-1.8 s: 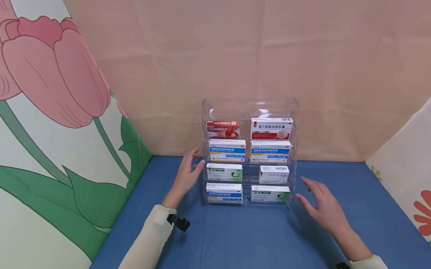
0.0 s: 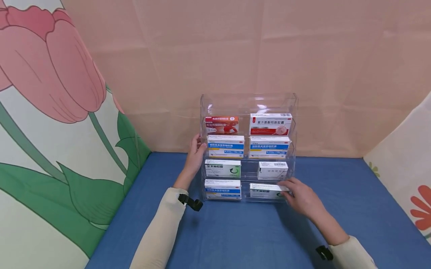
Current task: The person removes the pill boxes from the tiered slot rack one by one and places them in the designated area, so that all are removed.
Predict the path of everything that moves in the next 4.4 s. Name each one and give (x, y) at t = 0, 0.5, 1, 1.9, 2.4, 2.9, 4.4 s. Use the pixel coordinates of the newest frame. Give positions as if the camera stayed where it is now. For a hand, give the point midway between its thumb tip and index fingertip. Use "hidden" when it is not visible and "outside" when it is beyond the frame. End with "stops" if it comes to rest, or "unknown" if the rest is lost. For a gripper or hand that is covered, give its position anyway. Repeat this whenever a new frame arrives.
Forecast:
white and green pill box: (269, 191) (272, 184) (278, 189) (305, 197) (319, 197) (318, 194) (320, 193)
right hand: (277, 189) (282, 182) (288, 185) (312, 188) (325, 187) (324, 185) (320, 177)

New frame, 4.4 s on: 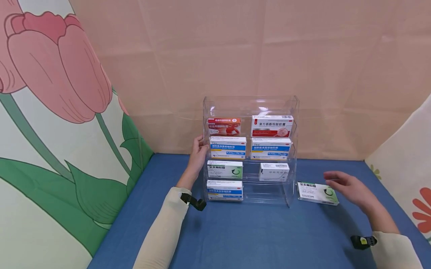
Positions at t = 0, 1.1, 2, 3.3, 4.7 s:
right hand: (321, 178) (280, 184) (257, 184) (239, 185) (238, 185)

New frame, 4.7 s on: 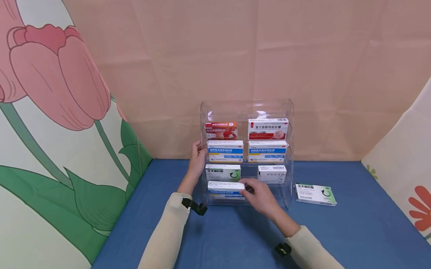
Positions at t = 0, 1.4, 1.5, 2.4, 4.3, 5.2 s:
white and blue pill box: (226, 190) (277, 196) (282, 197) (326, 203) (366, 202) (356, 195)
right hand: (236, 188) (289, 189) (293, 190) (341, 196) (381, 192) (375, 184)

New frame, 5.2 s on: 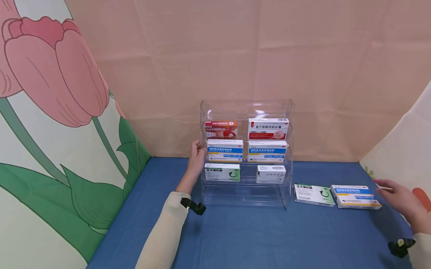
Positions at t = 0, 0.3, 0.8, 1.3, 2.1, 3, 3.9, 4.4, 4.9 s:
right hand: (373, 185) (354, 178) (325, 172) (307, 171) (279, 169) (254, 169) (238, 169) (233, 168) (230, 170)

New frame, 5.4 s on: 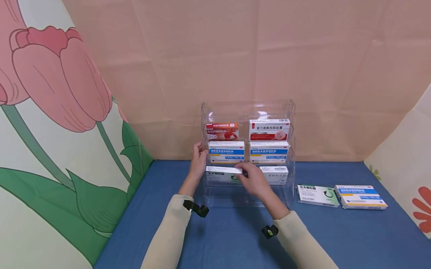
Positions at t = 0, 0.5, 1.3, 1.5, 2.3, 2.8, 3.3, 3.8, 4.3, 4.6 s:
white and green pill box: (224, 175) (229, 169) (247, 184) (254, 187) (284, 199) (304, 208) (319, 218) (327, 225) stops
right hand: (232, 172) (239, 167) (258, 179) (265, 181) (294, 192) (313, 199) (328, 208) (335, 214) stops

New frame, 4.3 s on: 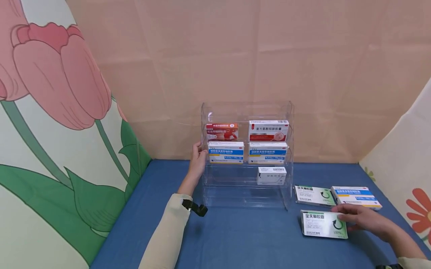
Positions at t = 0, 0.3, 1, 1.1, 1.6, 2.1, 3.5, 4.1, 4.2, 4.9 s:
right hand: (331, 214) (331, 212) (309, 182) (305, 179) (289, 170) (283, 170) (272, 171) (271, 173) (270, 172) (272, 166)

